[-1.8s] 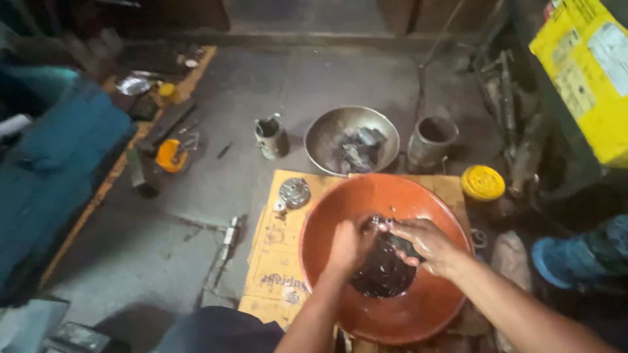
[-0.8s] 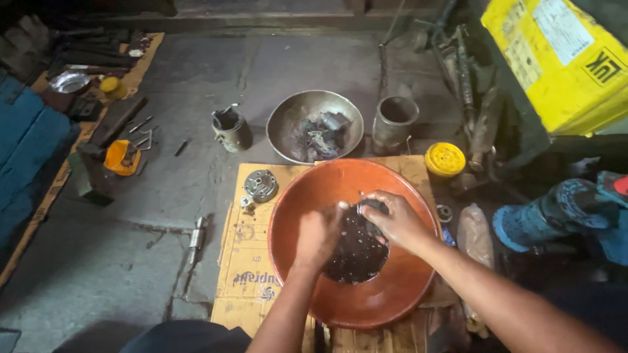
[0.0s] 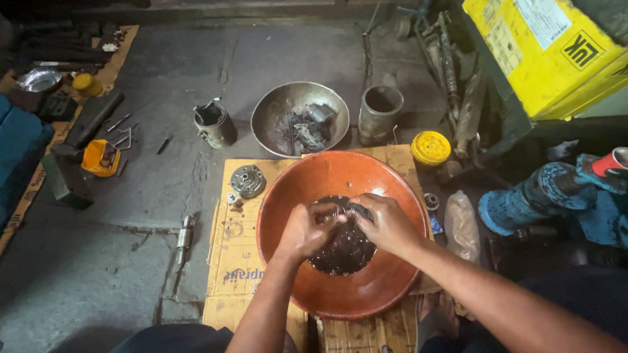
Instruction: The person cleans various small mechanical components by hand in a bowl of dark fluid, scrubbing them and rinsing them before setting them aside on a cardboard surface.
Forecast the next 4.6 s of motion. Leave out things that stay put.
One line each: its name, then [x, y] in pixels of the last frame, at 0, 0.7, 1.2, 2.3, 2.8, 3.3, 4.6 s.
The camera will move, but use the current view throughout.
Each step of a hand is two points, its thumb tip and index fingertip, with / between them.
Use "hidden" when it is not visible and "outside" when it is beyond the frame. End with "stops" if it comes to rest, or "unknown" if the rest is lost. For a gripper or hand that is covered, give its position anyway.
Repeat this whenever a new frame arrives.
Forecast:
dark scrubbing rag: [360, 212] [366, 205] [352, 252] [353, 244] [353, 275] [364, 205] [334, 206]
small thin metal rings: [339, 214] [313, 203] [297, 202] [303, 201] [317, 213] [334, 211] [329, 218]
left hand: [345, 218]/[341, 213] [319, 205]/[312, 194] [300, 204]/[296, 202] [304, 203]/[302, 194] [312, 209]/[321, 209] [331, 214]/[332, 212] [351, 225]/[344, 209]
right hand: [355, 215]/[352, 203] [358, 208]/[359, 198] [340, 238]/[347, 238] [351, 271]/[344, 242] [359, 281]/[357, 275] [358, 202]/[359, 189] [313, 195]/[331, 205]

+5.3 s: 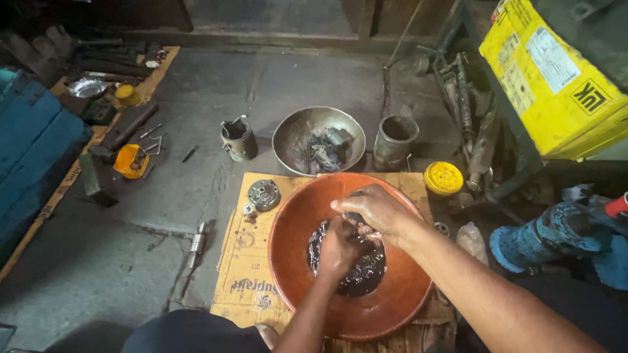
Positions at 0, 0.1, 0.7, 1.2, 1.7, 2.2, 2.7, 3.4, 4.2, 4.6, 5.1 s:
dark scrubbing rag: [354, 215] [355, 214] [355, 213] [352, 212] [345, 222] [338, 217] [360, 196] [361, 209] [359, 216] stops
left hand: [371, 242]/[362, 228] [376, 243]/[365, 229] [373, 242]/[374, 235] [378, 240]/[363, 224] [355, 246]/[347, 239] [352, 246]/[349, 240] [344, 232]/[343, 231] [343, 234]/[338, 228] [351, 236]/[351, 230] [360, 229]/[356, 218] [365, 233]/[357, 223]
right hand: [337, 203]/[352, 217] [336, 202]/[352, 216] [336, 183]/[348, 204] [332, 196]/[338, 202] [330, 218]/[331, 222] [342, 210]/[327, 201] [351, 173]/[344, 184] [347, 181]/[346, 197] [339, 175]/[353, 206] [339, 175]/[356, 205] [340, 174]/[358, 202]

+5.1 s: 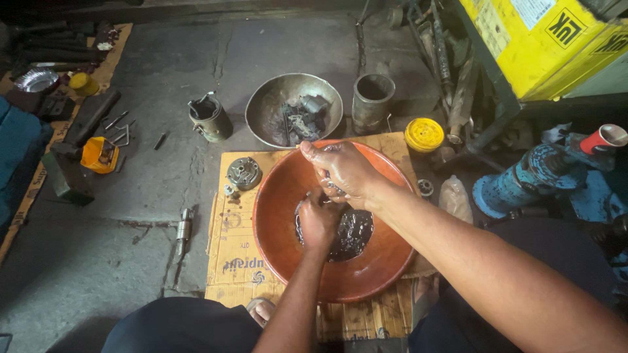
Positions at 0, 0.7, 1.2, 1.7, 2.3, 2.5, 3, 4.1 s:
dark scrubbing rag: [333, 184] [341, 160] [353, 181] [354, 177] [358, 191] [359, 192] [355, 172] [363, 177]
small thin metal rings: hidden [327, 191] [323, 176] [323, 184] [329, 186] [331, 187] [328, 178] [315, 193]
left hand: [345, 201]/[337, 192] [341, 199]/[328, 177] [319, 173]/[316, 169] [325, 187]/[328, 186] [322, 187]/[322, 180] [324, 195]/[326, 187] [330, 183]/[335, 185] [320, 196]/[320, 195]
right hand: [307, 143]/[330, 170] [320, 158]/[330, 171] [336, 162]/[336, 171] [334, 180]/[328, 179] [336, 177]/[337, 185] [337, 184]/[335, 189] [335, 174]/[335, 181] [345, 176]/[349, 177]

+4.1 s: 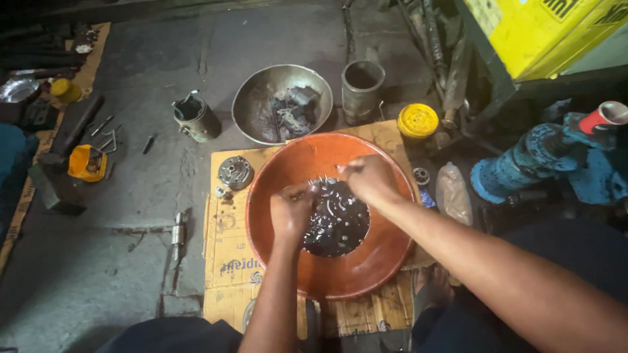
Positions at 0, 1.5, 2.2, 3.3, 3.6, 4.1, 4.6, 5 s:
dark scrubbing rag: [357, 171] [376, 173] [372, 211] [361, 181] [369, 194] [359, 232] [349, 230] [347, 230]
small thin metal rings: [310, 189] [242, 202] [225, 210] stops
small metal fitting with stem: hidden hidden hidden outside outside outside [132, 276] [249, 161]
left hand: [315, 193]/[314, 192] [241, 200]/[238, 193] [224, 220]/[195, 202] outside outside/[171, 344] outside/[185, 352] [141, 281]/[131, 267] [258, 168]/[256, 155]
right hand: [338, 171]/[342, 172] [355, 176]/[355, 180] [347, 206]/[351, 204] [348, 186]/[351, 182] [361, 199]/[370, 198] [359, 235]/[353, 226] [352, 251]/[349, 239] [340, 236]/[345, 229]

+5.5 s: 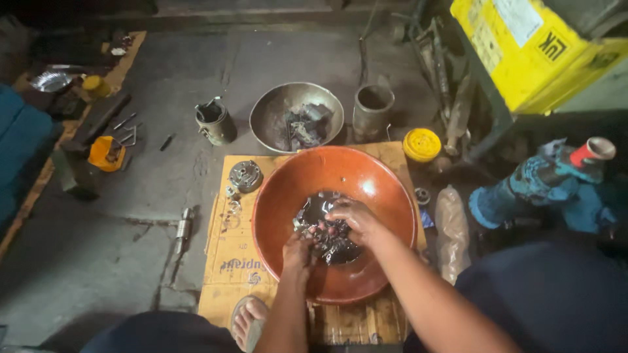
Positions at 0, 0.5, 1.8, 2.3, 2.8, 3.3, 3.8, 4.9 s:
dark scrubbing rag: [339, 224] [324, 239] [321, 222] [317, 222] [321, 228] [325, 232] [326, 234] [326, 215]
small metal fitting with stem: [305, 230] [321, 238] hidden hidden hidden hidden hidden [330, 232]
left hand: [310, 236]/[308, 226] [314, 226]/[338, 224] [320, 232]/[326, 232] [320, 227]/[327, 227] [325, 231]/[329, 231] [332, 231]/[336, 230] [337, 242]/[338, 237] [339, 236]/[340, 223]
right hand: [327, 214]/[324, 205] [301, 207]/[305, 218] [302, 203]/[306, 214] [302, 205]/[307, 216] [300, 208]/[301, 211] [306, 208]/[308, 212] [306, 209]/[313, 221] [308, 186]/[321, 202]

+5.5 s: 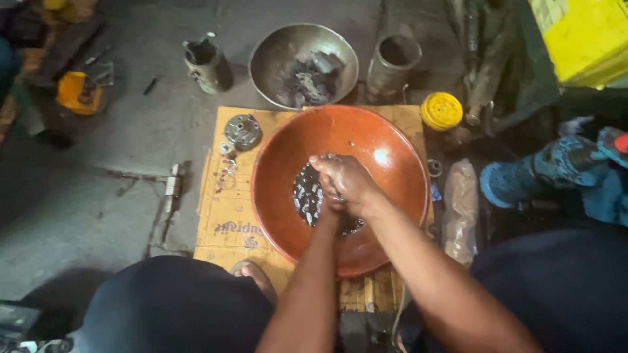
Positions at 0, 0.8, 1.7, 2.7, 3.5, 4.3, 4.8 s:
dark scrubbing rag: [336, 191] [346, 213] [357, 169] [346, 184] [366, 181] [355, 209] [345, 213]
small metal fitting with stem: [336, 203] [325, 205] [338, 182] [339, 196] [314, 176] [304, 187] [301, 184]
left hand: [328, 179]/[344, 176] [330, 207]/[326, 198] [341, 202]/[337, 192] [349, 201]/[346, 192] [322, 183]/[325, 181] [324, 183]/[314, 182] [319, 185]/[311, 185]
right hand: [314, 158]/[329, 176] [347, 213]/[345, 196] [342, 164]/[341, 158] [333, 140]/[339, 170] [355, 172]/[358, 177] [350, 209]/[351, 204] [345, 231]/[341, 211]

